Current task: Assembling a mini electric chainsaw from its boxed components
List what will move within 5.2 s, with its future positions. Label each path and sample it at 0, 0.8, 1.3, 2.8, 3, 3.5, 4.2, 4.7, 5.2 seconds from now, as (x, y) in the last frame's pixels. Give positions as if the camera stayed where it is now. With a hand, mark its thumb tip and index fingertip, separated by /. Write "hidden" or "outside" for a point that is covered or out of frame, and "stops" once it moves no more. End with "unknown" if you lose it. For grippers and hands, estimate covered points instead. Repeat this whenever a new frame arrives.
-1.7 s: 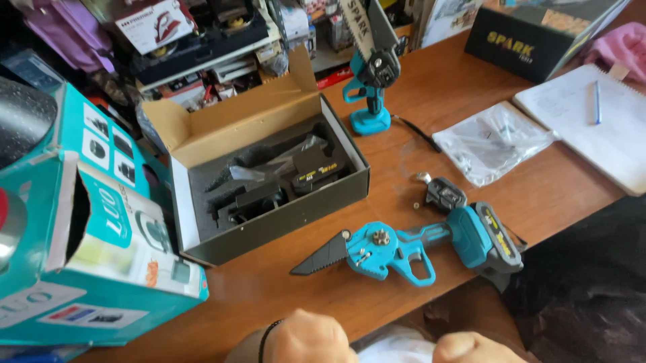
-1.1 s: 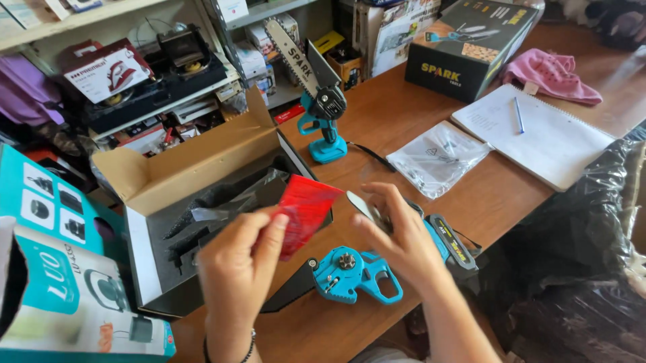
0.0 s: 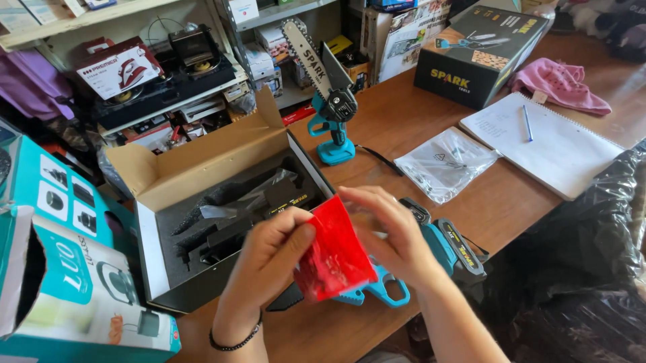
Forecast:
red plastic packet: (334, 252) (327, 277) (319, 282) (303, 271) (322, 234) (334, 224) (321, 245) (348, 211) (380, 177)
dark saw chain: hidden hidden hidden (331, 259) (357, 228) (368, 220) (343, 237) (291, 216) (296, 211)
left hand: (313, 228)/(321, 239) (330, 221)/(306, 250) (318, 211)/(289, 251) (294, 215)/(323, 227) (275, 212)/(290, 206) (293, 230)/(296, 227) (320, 258)/(323, 254) (268, 217)/(273, 210) (275, 203)/(282, 199)
right hand: (353, 224)/(344, 189) (336, 251)/(338, 246) (322, 278)/(341, 276) (330, 274)/(318, 261) (349, 248)/(348, 241) (358, 240)/(358, 229) (353, 253)/(362, 247) (377, 218)/(387, 223) (364, 220)/(373, 185)

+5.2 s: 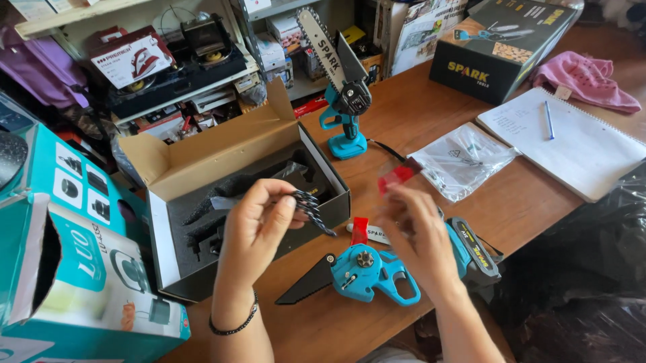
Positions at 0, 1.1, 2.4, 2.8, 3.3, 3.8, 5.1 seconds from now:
dark saw chain: (310, 210) (361, 227) (338, 230) (347, 242) (349, 244) (367, 243) (366, 247)
left hand: (288, 201)/(295, 196) (336, 240)/(332, 239) (332, 222)/(336, 212) (344, 238)/(348, 228) (344, 242)/(347, 228) (354, 247)/(356, 235) (340, 242)/(349, 246)
right hand: (379, 221)/(389, 185) (382, 233)/(382, 226) (368, 245)/(359, 220) (358, 251)/(349, 231) (357, 246)/(352, 243) (360, 252)/(362, 249) (398, 230)/(398, 225)

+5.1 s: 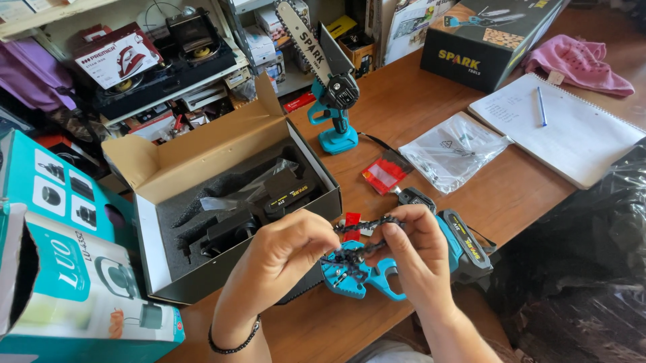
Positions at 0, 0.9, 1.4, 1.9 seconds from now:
dark saw chain: (355, 247) (351, 258) (359, 281) (324, 228)
left hand: (328, 244)/(337, 248) (335, 259)/(348, 238) (341, 267)/(335, 251) (316, 228)/(311, 222)
right hand: (389, 228)/(389, 223) (371, 234)/(387, 230) (350, 245)/(352, 244) (357, 248)/(350, 222)

